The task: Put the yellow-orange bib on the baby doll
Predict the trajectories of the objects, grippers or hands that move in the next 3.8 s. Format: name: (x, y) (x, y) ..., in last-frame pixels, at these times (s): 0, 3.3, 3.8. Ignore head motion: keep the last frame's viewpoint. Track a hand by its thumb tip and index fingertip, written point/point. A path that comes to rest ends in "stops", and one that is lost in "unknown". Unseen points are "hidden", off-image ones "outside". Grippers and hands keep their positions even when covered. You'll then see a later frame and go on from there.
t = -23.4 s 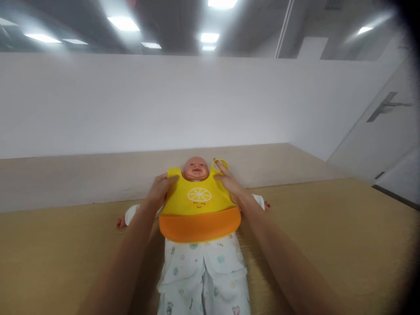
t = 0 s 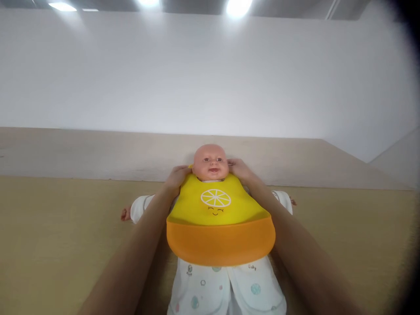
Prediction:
left hand: (195, 171)/(197, 172) (128, 214)/(127, 224) unknown
right hand: (222, 171)/(219, 169) (300, 207)/(299, 221) (298, 214)/(294, 219)

